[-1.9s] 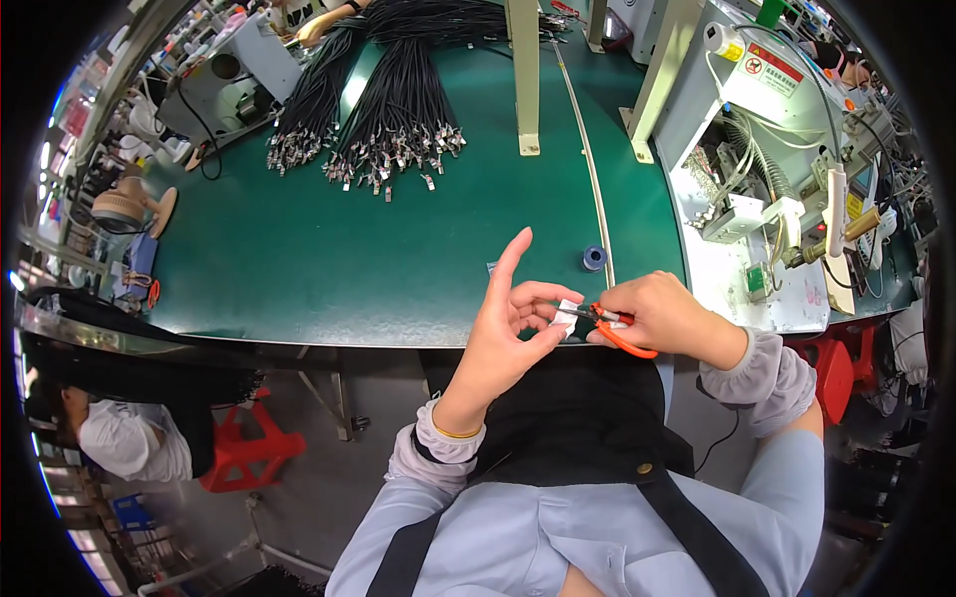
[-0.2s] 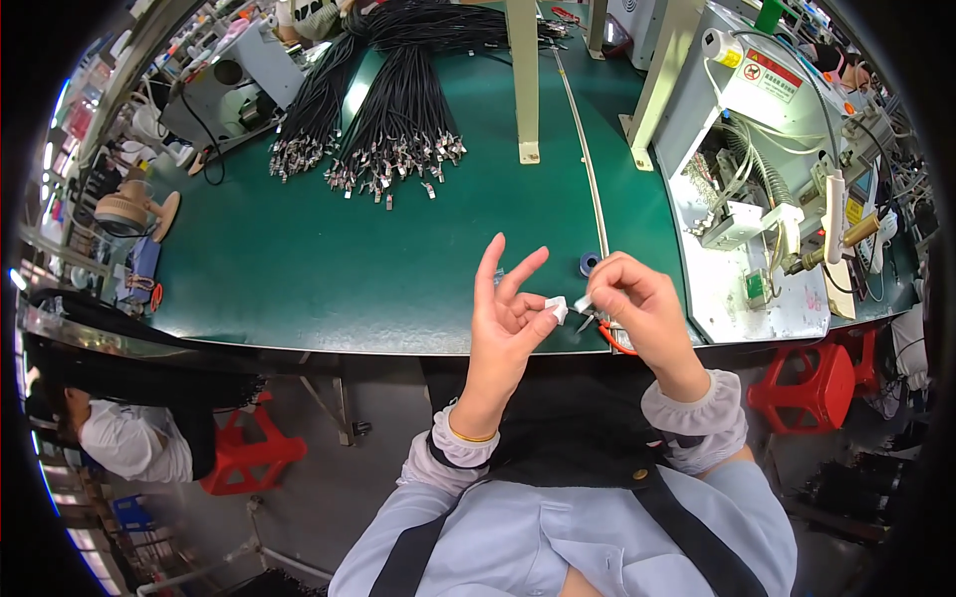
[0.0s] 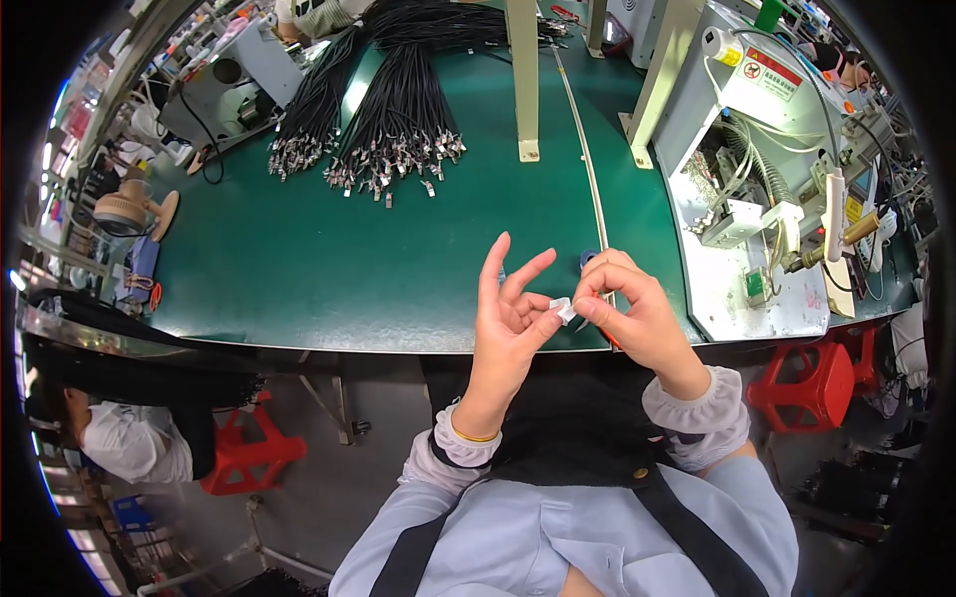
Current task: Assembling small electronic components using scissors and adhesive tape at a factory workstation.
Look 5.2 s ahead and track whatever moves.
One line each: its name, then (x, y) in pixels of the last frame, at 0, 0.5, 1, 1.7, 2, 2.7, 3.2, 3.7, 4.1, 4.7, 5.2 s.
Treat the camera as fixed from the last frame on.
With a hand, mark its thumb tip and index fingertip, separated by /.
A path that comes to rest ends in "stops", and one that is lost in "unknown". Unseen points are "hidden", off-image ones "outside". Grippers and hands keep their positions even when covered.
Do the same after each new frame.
orange-handled scissors: (611, 337) (611, 337) (611, 337) (611, 337) (611, 337) (611, 337) (611, 337) (611, 312) (631, 317) (612, 335) (610, 333)
right hand: (576, 309)/(586, 305) (569, 311)/(580, 304) (579, 314)/(582, 299) (570, 299)/(572, 292) (567, 295)/(573, 290) (573, 292)/(576, 289) (578, 285)/(587, 277) (633, 315)/(629, 293) (623, 323)/(632, 302) (597, 359)/(605, 320) (601, 356)/(611, 317)

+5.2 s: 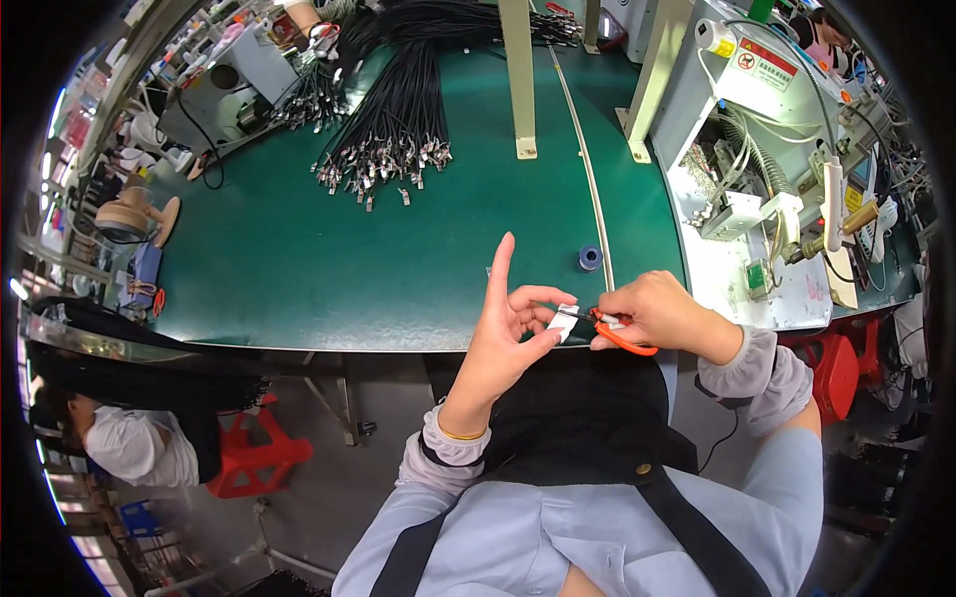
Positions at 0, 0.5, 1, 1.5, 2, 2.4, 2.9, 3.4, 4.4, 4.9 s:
orange-handled scissors: (609, 328) (624, 330) (608, 334) (607, 332) (617, 329) (617, 318) (600, 300) (600, 284) stops
white tape piece: (563, 321) (558, 321) (562, 315) (561, 320) (559, 328) (545, 346) (532, 318) (560, 327) (564, 325) hidden
left hand: (560, 332)/(506, 240) (557, 330)/(495, 237) (561, 327)/(492, 237) (558, 328)/(493, 236) (559, 335)/(510, 238) (544, 349)/(506, 250) (526, 314)/(480, 241) (557, 326)/(513, 246) (561, 313)/(505, 245) (565, 311)/(488, 245)
right hand: (601, 352)/(611, 312) (608, 355)/(609, 325) (594, 359)/(602, 320) (595, 356)/(608, 316) (602, 344)/(616, 316) (605, 332)/(626, 308) (612, 302)/(615, 274) (575, 278)/(575, 272) (559, 310)/(575, 300) (569, 316)/(565, 302)

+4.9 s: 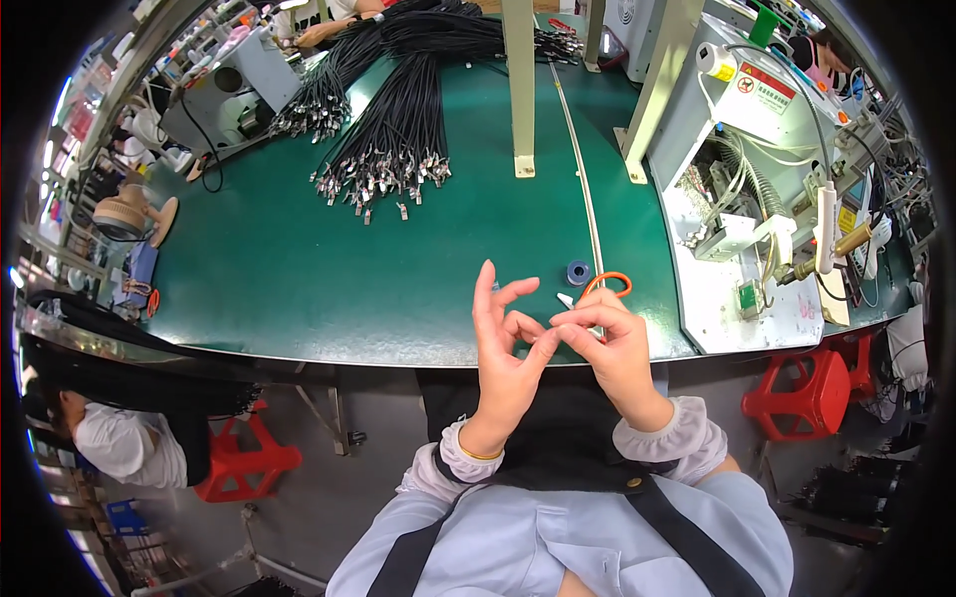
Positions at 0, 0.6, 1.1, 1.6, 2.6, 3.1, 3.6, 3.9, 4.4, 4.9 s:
white tape piece: hidden hidden hidden hidden (541, 311) (552, 315) (559, 311) (557, 311) (566, 301) (567, 305)
left hand: (559, 330)/(485, 264) (530, 320)/(483, 267) (542, 310)/(537, 285) (552, 318)/(546, 290) (507, 304)/(509, 284) (513, 312)/(516, 290) (541, 321)/(529, 287) (548, 324)/(525, 284) (547, 317)/(529, 281) (557, 323)/(533, 284)
right hand: (563, 335)/(560, 322) (590, 296)/(589, 285) (568, 302)/(574, 294) (573, 288)/(579, 284) (561, 318)/(561, 302) (557, 319)/(565, 307) (569, 313)/(573, 308) (570, 311)/(573, 308) (578, 305)/(580, 303) (578, 312)/(580, 304)

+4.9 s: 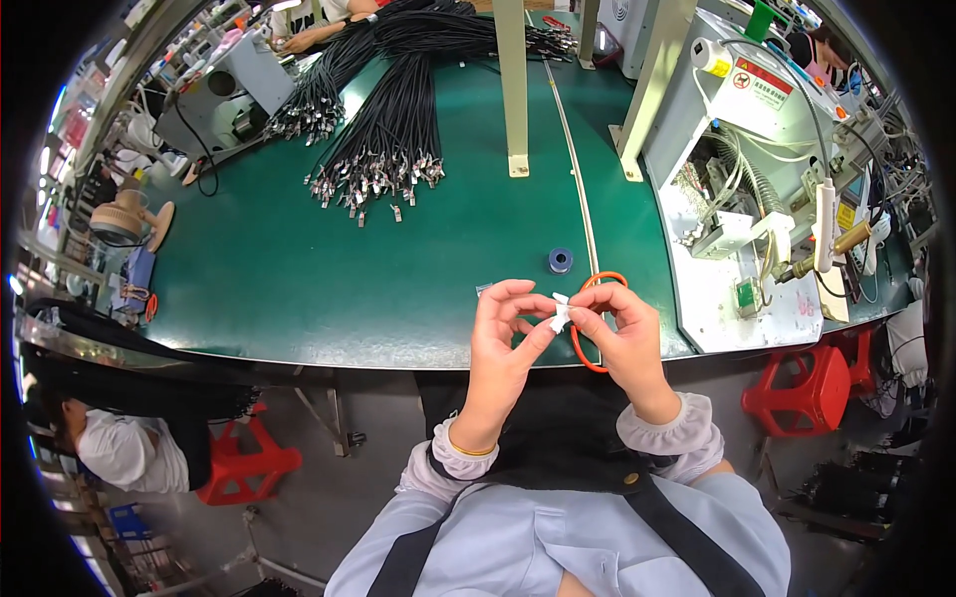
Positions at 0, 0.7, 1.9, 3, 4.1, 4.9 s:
white tape piece: (562, 306) (544, 316) (563, 260) (535, 313) (582, 327) (527, 326)
left hand: (552, 324)/(527, 285) (534, 321)/(501, 287) (540, 326)/(544, 313) (561, 354)/(560, 352) (542, 287)/(527, 263) (519, 330)/(489, 307)
right hand: (572, 313)/(575, 304) (579, 317)/(582, 294) (581, 308)/(570, 270) (536, 366)/(539, 313) (592, 343)/(596, 325) (541, 324)/(551, 309)

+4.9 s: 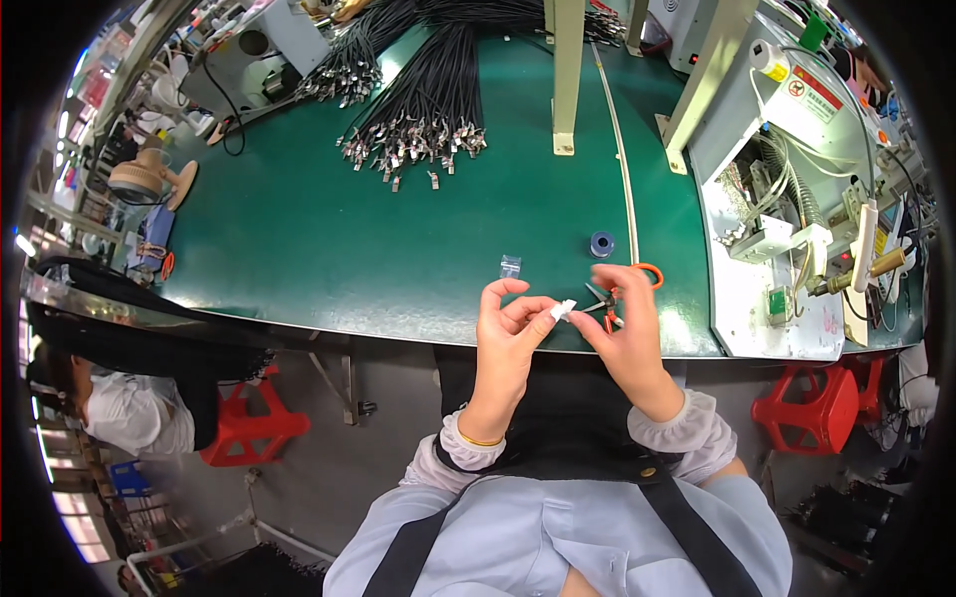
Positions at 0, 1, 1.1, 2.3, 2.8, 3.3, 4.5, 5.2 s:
white tape piece: (565, 309) (549, 310) (545, 306) (541, 307) (548, 311) (549, 303) (545, 309) hidden
left hand: (556, 313)/(526, 285) (524, 330)/(521, 303) (517, 326)/(518, 299) (523, 309)/(508, 280) (536, 310)/(502, 281) (538, 313)/(510, 275) (537, 311)/(515, 278) (517, 308)/(505, 281)
right hand: (579, 309)/(591, 294) (559, 317)/(560, 307) (559, 317)/(560, 307) (554, 312)/(554, 303) (555, 322)/(546, 299) (566, 304)/(554, 301) (554, 312)/(543, 294) (558, 300)/(560, 297)

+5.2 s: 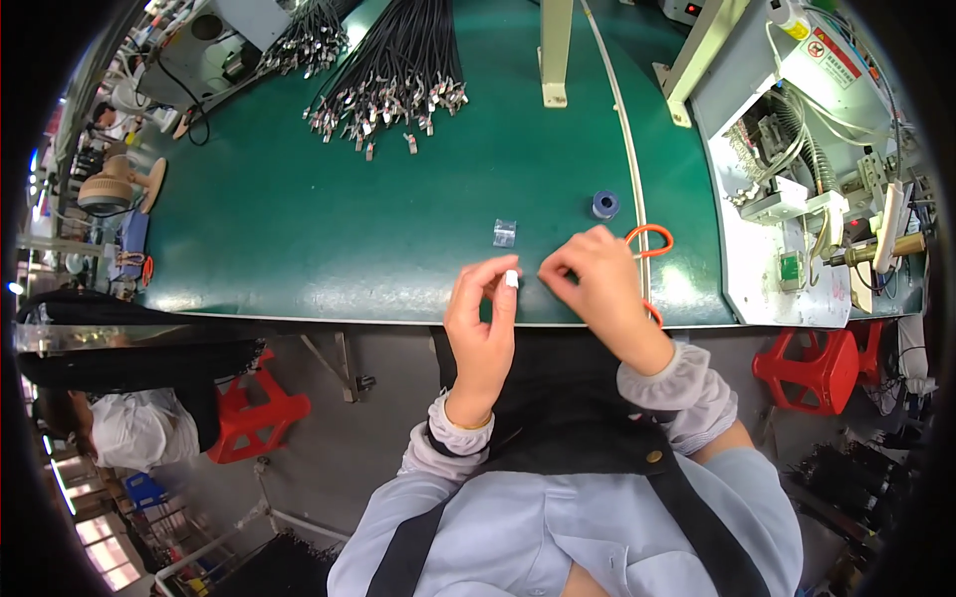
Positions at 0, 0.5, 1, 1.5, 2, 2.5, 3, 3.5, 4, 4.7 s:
blue spool of white tape: (605, 204) (605, 204) (609, 205) (587, 281) (583, 293) (584, 304) (575, 317) (581, 339) (574, 305) (573, 318)
left hand: (511, 281)/(496, 253) (540, 266)/(535, 242) (548, 271)/(545, 248) (574, 294)/(576, 249) (576, 302)/(578, 251) (580, 301)/(564, 268) (562, 312)/(546, 276) (578, 336)/(559, 300) (582, 315)/(563, 300) (549, 295)/(560, 275)
right hand: (555, 268)/(557, 264) (583, 261)/(576, 223) (605, 222)/(609, 186) (599, 293)/(600, 247) (609, 293)/(626, 282) (597, 306)/(618, 317) (606, 310)/(621, 314) (597, 326)/(619, 332) (592, 311)/(620, 273) (596, 350)/(628, 336)

